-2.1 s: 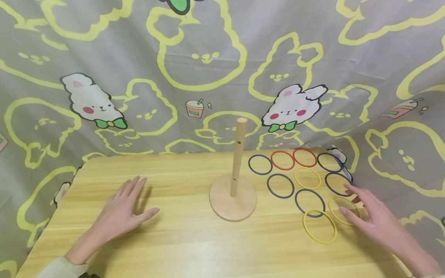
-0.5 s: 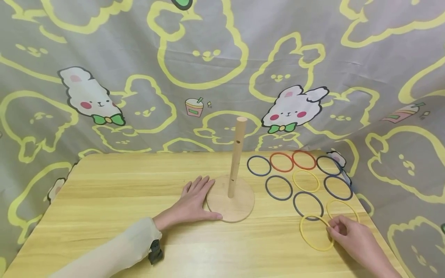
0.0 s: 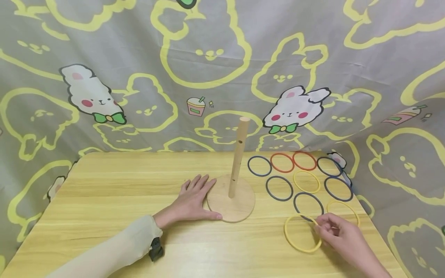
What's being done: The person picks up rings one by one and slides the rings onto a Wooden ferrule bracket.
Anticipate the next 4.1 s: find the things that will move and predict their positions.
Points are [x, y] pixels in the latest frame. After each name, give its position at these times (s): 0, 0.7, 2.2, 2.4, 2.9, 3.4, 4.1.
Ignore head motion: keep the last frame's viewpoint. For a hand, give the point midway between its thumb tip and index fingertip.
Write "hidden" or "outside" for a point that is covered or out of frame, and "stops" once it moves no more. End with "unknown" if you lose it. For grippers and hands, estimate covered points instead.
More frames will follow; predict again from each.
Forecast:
yellow plastic ring: [302, 233] [272, 225] [239, 140] [237, 152] [234, 177] [232, 195] [231, 195]
right hand: [318, 228] [286, 217] [259, 135] [254, 147] [245, 172] [241, 188] [259, 192]

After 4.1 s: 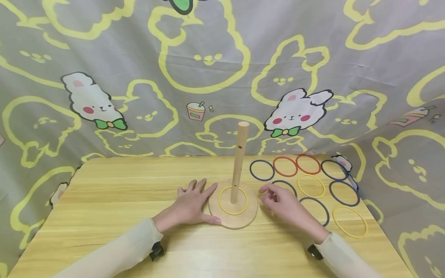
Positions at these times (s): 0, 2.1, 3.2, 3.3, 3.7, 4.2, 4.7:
yellow plastic ring: [350, 222] [349, 228] [293, 228] [286, 226] [265, 210] [250, 172] [243, 140]
right hand: [261, 197] [367, 226] [308, 213] [302, 211] [283, 194] [272, 157] [264, 131]

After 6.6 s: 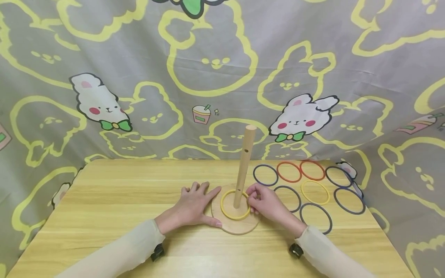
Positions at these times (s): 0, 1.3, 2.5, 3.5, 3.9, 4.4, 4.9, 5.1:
blue plastic ring: [316, 219] [316, 219] [310, 237] [278, 215] [271, 189] [260, 152] [251, 148] [248, 155]
right hand: [248, 198] [310, 202] [322, 230] [292, 205] [288, 179] [280, 146] [270, 143] [266, 150]

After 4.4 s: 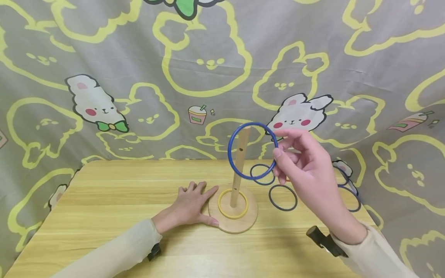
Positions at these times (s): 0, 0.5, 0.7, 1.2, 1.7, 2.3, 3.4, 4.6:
blue plastic ring: [252, 151] [246, 147] [243, 154] [236, 177] [231, 192] [233, 201] stops
blue plastic ring: [283, 198] [283, 198] [283, 198] [283, 198] [283, 198] [283, 198] [283, 198] [278, 206]
right hand: [274, 145] [264, 142] [261, 149] [251, 172] [245, 187] [245, 195] [272, 194] [291, 204]

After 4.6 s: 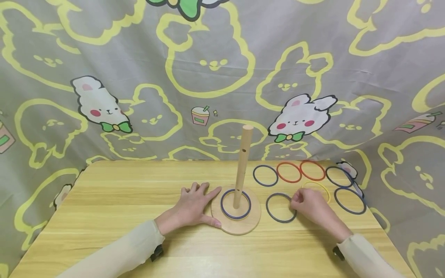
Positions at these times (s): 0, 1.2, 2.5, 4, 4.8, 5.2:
blue plastic ring: [281, 208] [264, 201] [239, 160] [235, 202] stops
right hand: [294, 206] [280, 188] [259, 156] [248, 197] [265, 187] [266, 191]

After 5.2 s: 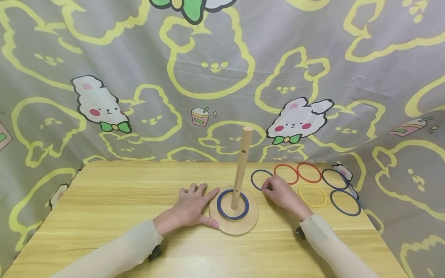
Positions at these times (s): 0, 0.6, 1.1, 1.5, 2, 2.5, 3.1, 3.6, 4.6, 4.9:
blue plastic ring: [263, 180] [265, 184] [265, 196] [261, 195] [256, 163] [249, 142] [235, 173] [232, 197] [234, 202] [234, 202]
right hand: [264, 192] [265, 187] [273, 188] [276, 181] [278, 155] [271, 139] [249, 169] [245, 191] [255, 200] [272, 198]

